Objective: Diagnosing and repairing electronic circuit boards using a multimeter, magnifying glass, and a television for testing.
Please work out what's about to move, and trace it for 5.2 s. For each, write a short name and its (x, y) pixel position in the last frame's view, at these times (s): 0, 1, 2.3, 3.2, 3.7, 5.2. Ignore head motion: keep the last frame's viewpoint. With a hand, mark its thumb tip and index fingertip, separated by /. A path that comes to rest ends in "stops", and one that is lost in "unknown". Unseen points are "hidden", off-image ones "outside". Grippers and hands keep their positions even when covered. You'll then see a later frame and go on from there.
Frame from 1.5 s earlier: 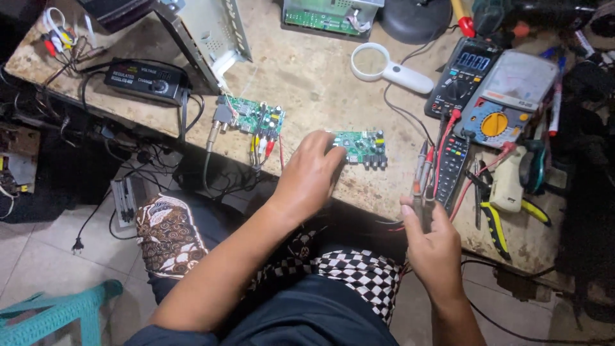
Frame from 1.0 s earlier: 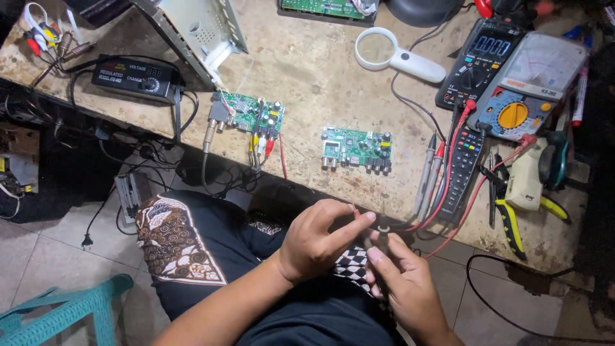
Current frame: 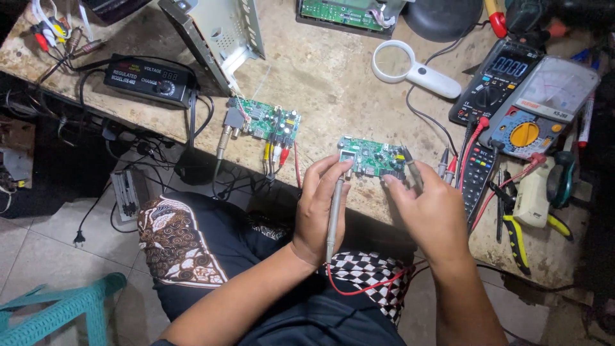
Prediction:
grey multimeter probe with red lead: (334, 215) (325, 241) (317, 226) (323, 232) (329, 241) (340, 213)
grey multimeter probe with black lead: (413, 171) (403, 136) (416, 163) (403, 163) (418, 164) (419, 205)
left hand: (346, 182)/(351, 159) (341, 212)/(346, 188) (334, 197)/(343, 177) (343, 204)/(352, 183) (353, 216)/(365, 194) (359, 193)/(359, 180)
right hand: (384, 179)/(410, 167) (397, 160)/(398, 129) (396, 172)/(404, 161) (383, 168)/(398, 144) (384, 176)/(415, 157) (413, 185)/(425, 175)

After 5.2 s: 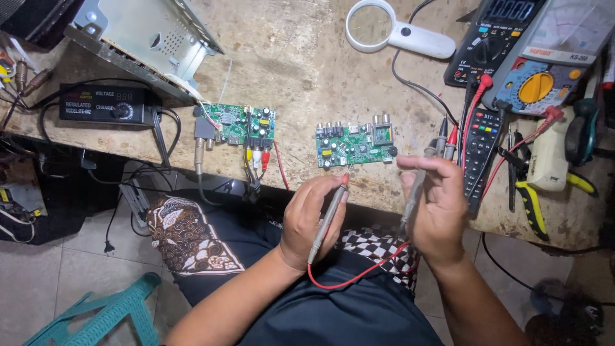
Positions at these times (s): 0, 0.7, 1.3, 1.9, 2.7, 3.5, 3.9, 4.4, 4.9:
grey multimeter probe with red lead: (328, 219) (319, 216) (322, 166) (320, 167) (325, 163) stops
grey multimeter probe with black lead: (413, 197) (405, 193) (388, 206) stops
left hand: (346, 194)/(343, 181) (338, 192)/(337, 176) (341, 166)/(341, 163) (345, 166)/(342, 163) stops
right hand: (405, 175)/(417, 162) (384, 176)/(393, 155) (359, 181)/(366, 173) stops

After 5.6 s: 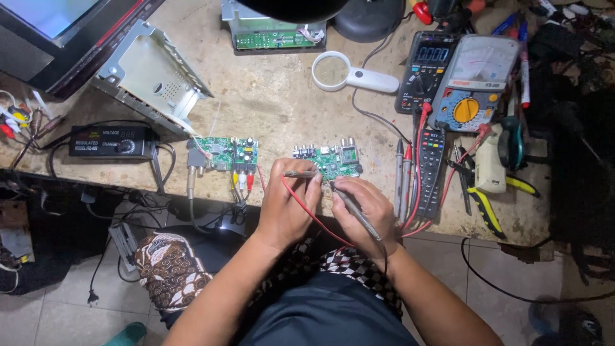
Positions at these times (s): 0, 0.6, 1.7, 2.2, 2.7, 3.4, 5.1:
grey multimeter probe with red lead: (302, 174) (302, 175) (301, 241) hidden hidden hidden hidden
grey multimeter probe with black lead: (357, 211) (357, 213) (349, 239) (280, 207) (268, 241) (296, 276) outside
left hand: (319, 176)/(316, 174) (319, 177)/(315, 177) (325, 209)/(321, 207) (304, 184)/(303, 174) (304, 205)/(302, 194) (326, 249)/(331, 242) (266, 317)/(236, 335)
right hand: (333, 193)/(334, 187) (332, 194)/(334, 187) (322, 226)/(323, 208) (340, 211)/(332, 207) (346, 266)/(344, 259) (384, 240)/(377, 232) outside

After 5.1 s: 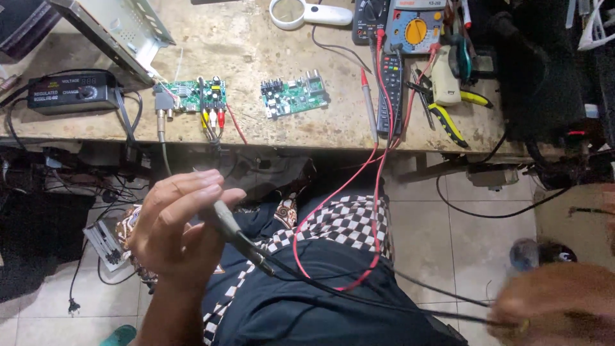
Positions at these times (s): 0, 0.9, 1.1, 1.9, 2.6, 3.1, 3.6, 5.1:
grey multimeter probe with black lead: (235, 234) (260, 248) (267, 249) hidden hidden hidden hidden (339, 98)
left hand: (244, 189)/(215, 194) (265, 221)/(258, 206) (273, 217)/(267, 203) (441, 212)/(441, 205) (418, 156)/(436, 179) (415, 208)/(420, 221) (442, 241)/(426, 228) (273, 94)/(273, 89)
right hand: (475, 332)/(474, 291) (375, 166)/(373, 159) (391, 161)/(389, 164) (458, 124)/(434, 131) (498, 305)/(478, 278) unknown

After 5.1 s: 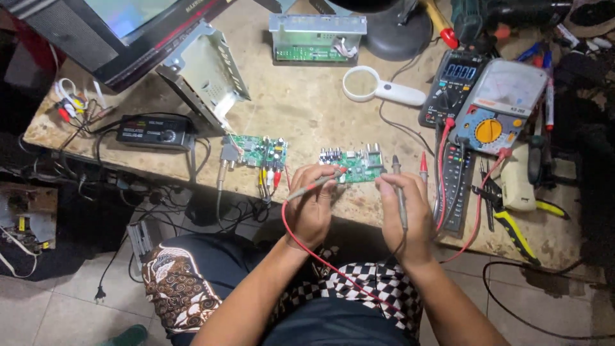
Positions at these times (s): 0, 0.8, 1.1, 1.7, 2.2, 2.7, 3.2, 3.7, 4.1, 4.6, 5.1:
grey multimeter probe with red lead: (315, 185) (333, 162) (332, 160) (325, 151) (324, 150) (325, 150) (325, 150) (325, 152) (327, 187) (340, 210) (342, 210)
grey multimeter probe with black lead: (400, 192) (405, 195) (396, 195) (394, 194) (394, 193) (394, 193) (395, 194) (396, 190) (408, 172) (399, 161) (400, 159)
left hand: (334, 180)/(334, 172) (351, 163)/(346, 163) (350, 162)/(346, 170) (344, 156)/(342, 163) (343, 156)/(342, 164) (343, 156)/(342, 164) (344, 155)/(343, 163) (343, 158)/(342, 165) (346, 179)/(342, 174) (356, 192)/(350, 186) (355, 192)/(351, 184)
right hand: (386, 185)/(383, 177) (378, 177)/(383, 169) (370, 181)/(370, 174) (368, 180)/(367, 173) (368, 180)/(367, 172) (368, 179)/(366, 171) (368, 179)/(367, 171) (370, 179)/(368, 171) (374, 167)/(372, 159) (367, 166)/(365, 159) (368, 164)/(367, 159)

